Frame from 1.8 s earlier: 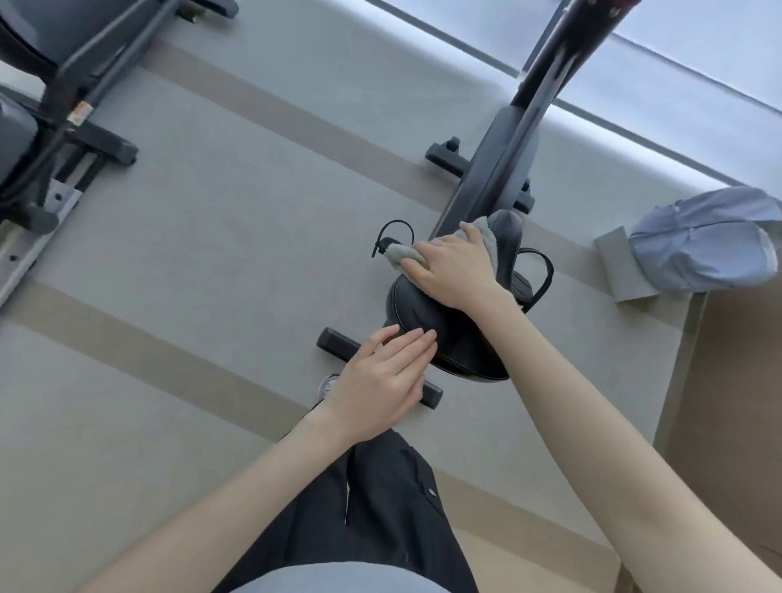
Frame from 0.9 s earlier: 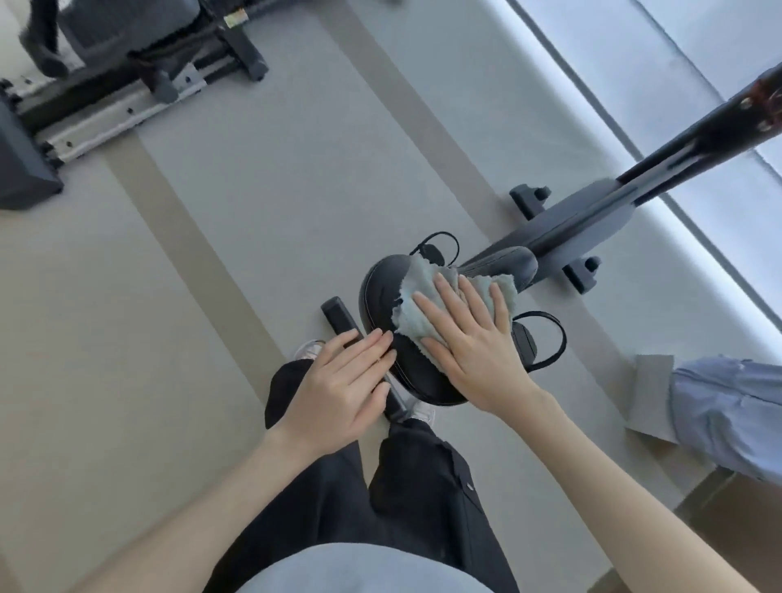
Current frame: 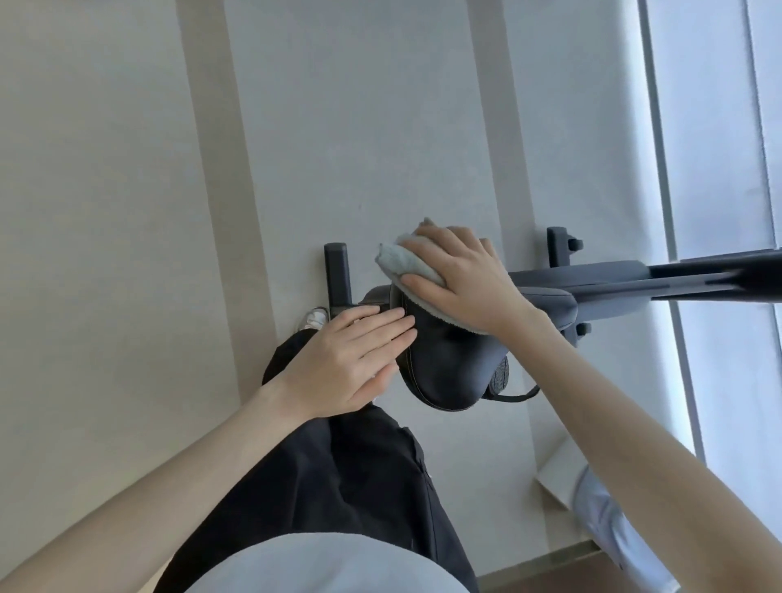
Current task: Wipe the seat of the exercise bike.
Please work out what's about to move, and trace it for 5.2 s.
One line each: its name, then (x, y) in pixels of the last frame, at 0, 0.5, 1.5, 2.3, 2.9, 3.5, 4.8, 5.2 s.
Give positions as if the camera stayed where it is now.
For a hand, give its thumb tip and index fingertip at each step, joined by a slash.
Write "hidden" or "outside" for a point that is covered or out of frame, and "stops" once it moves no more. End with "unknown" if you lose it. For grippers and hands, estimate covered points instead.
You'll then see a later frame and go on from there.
gray-green cleaning cloth: (428, 276) (441, 264) (489, 275) (503, 280) (535, 295) (440, 250) (488, 310) (511, 301)
left hand: (394, 351)/(413, 325) (388, 315)/(410, 294) (420, 281)/(444, 266) (418, 292)/(440, 270) (422, 290)/(441, 270) (384, 262)/(399, 246) (416, 383)/(413, 329) (418, 383)/(416, 329)
right hand: (405, 274)/(402, 244) (423, 248)/(419, 228) (467, 256)/(472, 258) (482, 260)/(483, 273) (521, 282)/(525, 283) (412, 227)/(427, 247) (470, 313)/(477, 270) (480, 294)/(490, 271)

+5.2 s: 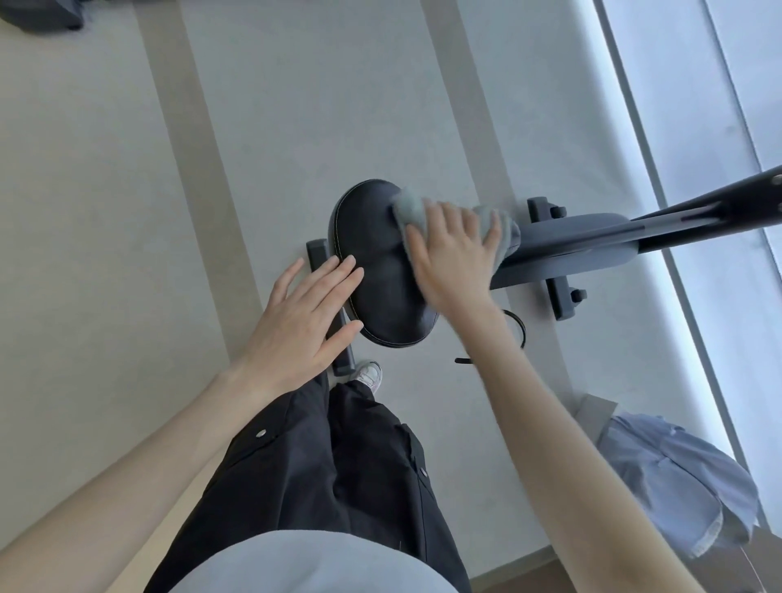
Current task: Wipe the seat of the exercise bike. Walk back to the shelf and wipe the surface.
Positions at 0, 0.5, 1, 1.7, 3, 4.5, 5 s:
gray-green cleaning cloth: (450, 232) (455, 227) (359, 206) (393, 311) outside hidden hidden
left hand: (358, 316)/(355, 269) (348, 309)/(351, 268) (276, 274)/(276, 232) (345, 326)/(346, 285) outside unknown
right hand: (415, 227)/(428, 208) (444, 194)/(455, 221) (318, 229)/(333, 221) (392, 335)/(373, 309) outside unknown

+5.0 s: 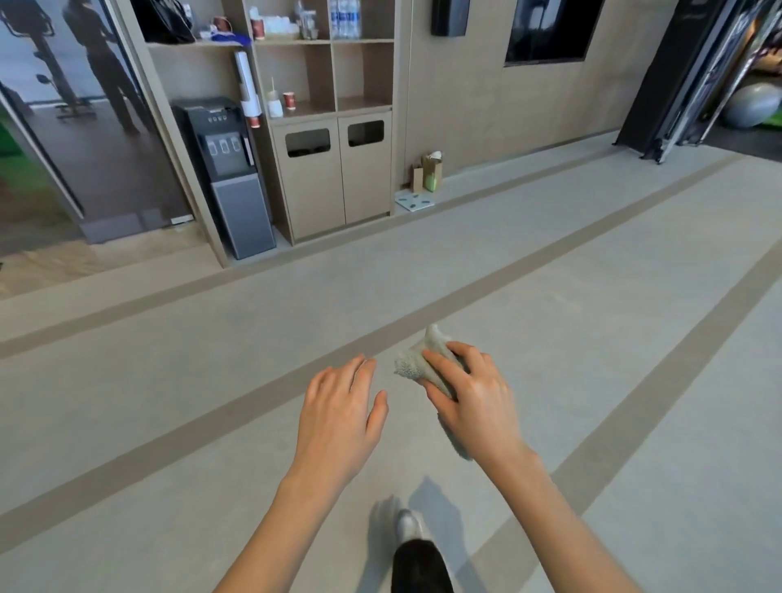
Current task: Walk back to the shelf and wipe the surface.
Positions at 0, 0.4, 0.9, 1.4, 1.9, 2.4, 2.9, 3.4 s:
gray-green cleaning cloth: (434, 370) (407, 224) (375, 163) (360, 124) (347, 100) (324, 90) (305, 88) (297, 102)
left hand: (378, 399)/(367, 370) (372, 244)/(365, 227) (350, 174)/(344, 165) (342, 134)/(338, 127) (333, 110)/(329, 106) (311, 97)/(308, 94) (299, 89)/(295, 91) (296, 97)/(291, 99)
right hand: (425, 381)/(430, 357) (401, 230)/(404, 215) (371, 165)/(374, 158) (357, 124)/(360, 121) (345, 101)/(346, 97) (322, 91)/(323, 87) (304, 89)/(304, 86) (297, 102)/(296, 102)

